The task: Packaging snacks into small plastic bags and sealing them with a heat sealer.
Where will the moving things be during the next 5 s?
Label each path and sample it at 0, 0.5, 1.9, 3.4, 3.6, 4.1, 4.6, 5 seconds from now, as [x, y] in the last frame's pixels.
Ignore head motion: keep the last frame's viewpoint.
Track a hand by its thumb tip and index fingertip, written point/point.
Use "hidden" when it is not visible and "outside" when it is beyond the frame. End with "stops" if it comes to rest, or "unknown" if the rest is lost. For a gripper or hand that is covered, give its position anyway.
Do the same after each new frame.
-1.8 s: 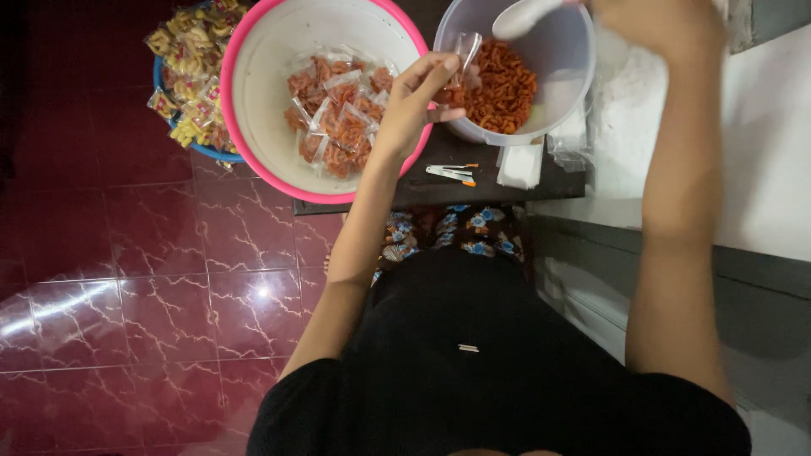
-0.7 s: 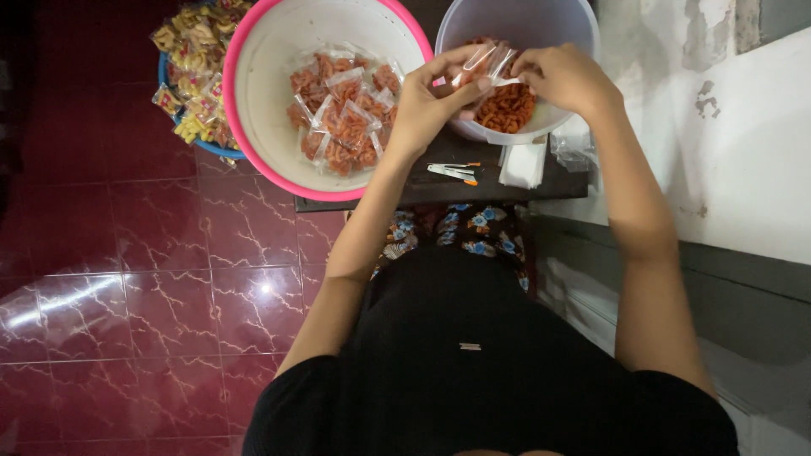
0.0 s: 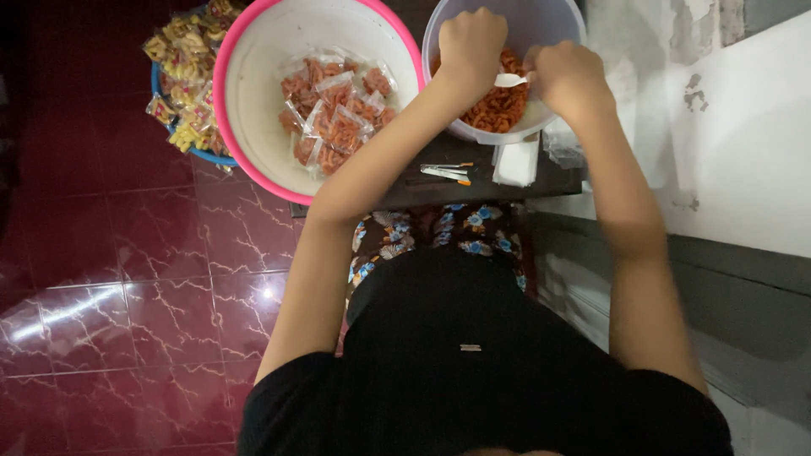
white plastic spoon: [516, 80] [514, 86] [511, 121] stops
small clear plastic snack bag: [512, 63] [507, 67] [489, 69] [475, 95] [477, 110] [483, 108] [480, 111] [486, 127]
left hand: [480, 36]/[487, 44] [474, 46]/[482, 43] [475, 72]/[481, 63] [454, 75]/[461, 68] [456, 80]/[460, 51] [463, 85]/[471, 70] [463, 90]/[468, 82] [451, 99]/[473, 105]
right hand: [535, 71]/[530, 69] [539, 79]/[528, 81] [507, 54]/[506, 51] [500, 77]/[503, 60] [509, 73]/[510, 55] [512, 79]/[511, 72] [507, 87]/[506, 83] [521, 90]/[512, 95]

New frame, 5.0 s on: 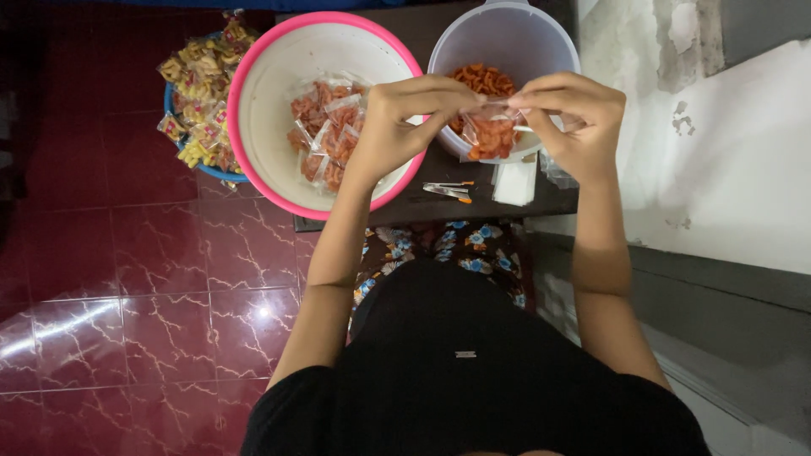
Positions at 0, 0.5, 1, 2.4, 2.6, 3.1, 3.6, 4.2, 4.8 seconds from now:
small clear plastic snack bag: [490, 129] [489, 123] [482, 123] [480, 123] [478, 127] [449, 124] [424, 117] [420, 128] [460, 146]
white and orange stapler-like sealer: [447, 190] [447, 190] [447, 190] [447, 190] [447, 190] [447, 190] [445, 186] [529, 150] [517, 134]
left hand: [458, 102]/[479, 107] [457, 104]/[470, 114] [469, 105]/[472, 91] [476, 126]/[476, 91] [472, 128]/[480, 104] [440, 113]/[443, 100] [419, 110]/[419, 103] [414, 141]/[416, 135] [450, 162]/[452, 157]
right hand: [523, 97]/[514, 101] [508, 104]/[514, 98] [501, 106]/[512, 96] [496, 121]/[515, 103] [494, 126]/[511, 112] [489, 138]/[503, 113] [461, 199]/[453, 175] [491, 193]/[499, 140] [481, 168]/[496, 111]

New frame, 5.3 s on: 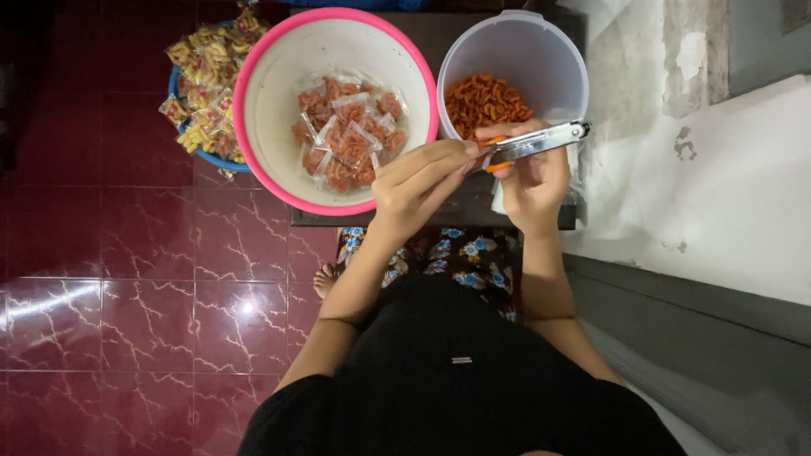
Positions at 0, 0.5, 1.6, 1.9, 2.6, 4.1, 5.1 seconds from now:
small clear plastic snack bag: [480, 153] [470, 161] [462, 152] [461, 162] [425, 143] [316, 122] hidden
white and orange stapler-like sealer: [536, 143] [537, 133] [526, 135] [516, 131] [461, 199] hidden [449, 172]
left hand: [472, 163]/[475, 158] [467, 156]/[465, 149] [463, 157]/[462, 123] [472, 176]/[455, 134] [422, 152]/[395, 114] [281, 198]/[288, 188] [363, 181]/[372, 174]
right hand: [497, 171]/[510, 131] [499, 162]/[508, 130] [475, 164]/[488, 133] [472, 163]/[483, 131] [450, 215]/[460, 193] [320, 127]/[332, 103] [429, 185]/[428, 180]

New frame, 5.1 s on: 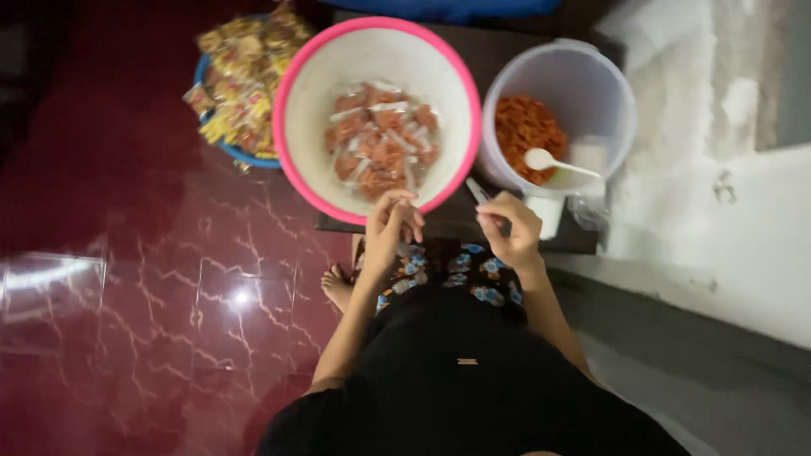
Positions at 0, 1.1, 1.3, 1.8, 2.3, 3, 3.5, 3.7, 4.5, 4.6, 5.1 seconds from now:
small clear plastic snack bag: hidden hidden [548, 218] [561, 222] [556, 206] [524, 209] [522, 216] [519, 216] [515, 223] [514, 226] [480, 242]
left hand: [403, 199]/[412, 193] [499, 206]/[508, 207] [504, 210]/[514, 212] [546, 226]/[546, 221] [534, 221]/[529, 215] [517, 214]/[517, 206] [510, 219]/[514, 211] [510, 220]/[515, 210] [506, 225]/[516, 215] [505, 232]/[513, 215] [491, 237]/[501, 232]
right hand: [473, 212]/[471, 208] [545, 219]/[550, 210] [562, 224]/[560, 221] [630, 245]/[574, 216] [555, 216]/[579, 195] [531, 212]/[540, 204] [536, 217]/[533, 213] [536, 214]/[529, 212] [530, 226]/[501, 222] [523, 233]/[497, 226] [492, 254]/[488, 237]

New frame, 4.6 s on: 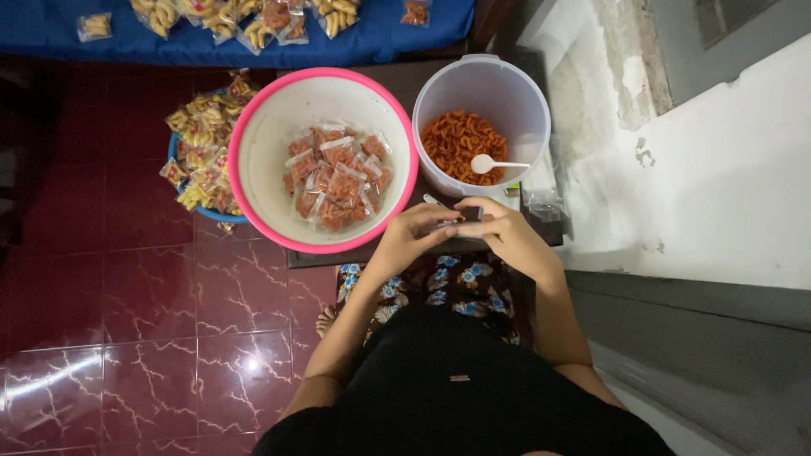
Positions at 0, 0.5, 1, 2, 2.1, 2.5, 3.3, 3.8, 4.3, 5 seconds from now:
white plastic spoon: [493, 163] [493, 163] [492, 162] [477, 109] [472, 108] [467, 136] [460, 137] [487, 120] [489, 119] [486, 111]
small clear plastic snack bag: [465, 225] [439, 248] [427, 226] [420, 211] [421, 208] [422, 188] [403, 191] [409, 174] [420, 163] [422, 161]
left hand: [456, 233]/[461, 215] [449, 240]/[459, 234] [414, 228]/[433, 216] [413, 218]/[427, 198] [414, 212]/[427, 195] [421, 196]/[433, 181] [405, 197]/[411, 176] [412, 178]/[420, 159] [411, 168]/[417, 152] [411, 165]/[418, 155]
right hand: [476, 231]/[449, 229] [452, 257]/[445, 241] [494, 164]/[493, 156] [499, 108]/[492, 109] [490, 109]/[475, 101] [468, 129]/[478, 135] [478, 122]/[466, 131] [500, 108]/[497, 109] [504, 108]/[509, 111] [500, 103]/[504, 104]

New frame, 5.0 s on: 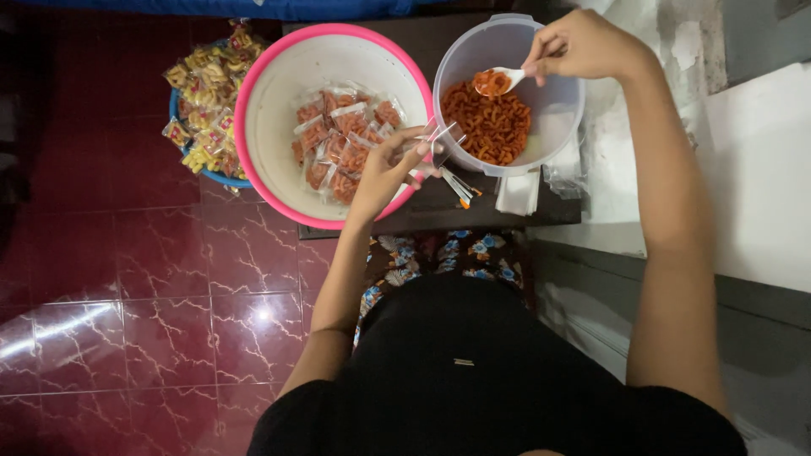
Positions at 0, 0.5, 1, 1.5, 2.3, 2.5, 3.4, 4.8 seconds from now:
white plastic spoon: [508, 79] [523, 82] [500, 82] [492, 85] [476, 90] [488, 74] [513, 54] [469, 99]
small clear plastic snack bag: [438, 142] [469, 128] [480, 115] [471, 120] [463, 119] [453, 118] [429, 118] [420, 131]
left hand: [427, 147]/[434, 135] [459, 130]/[467, 115] [469, 118]/[474, 102] [467, 116]/[472, 96] [456, 125]/[456, 96] [451, 124]/[451, 95] [427, 129]/[428, 110] [420, 141]/[417, 112]
right hand: [527, 76]/[531, 77] [542, 67]/[546, 73] [522, 75]/[520, 77] [524, 65]/[514, 73] [501, 74]/[493, 76] [506, 65]/[500, 65] [530, 53]/[529, 51] [476, 97]/[473, 98]

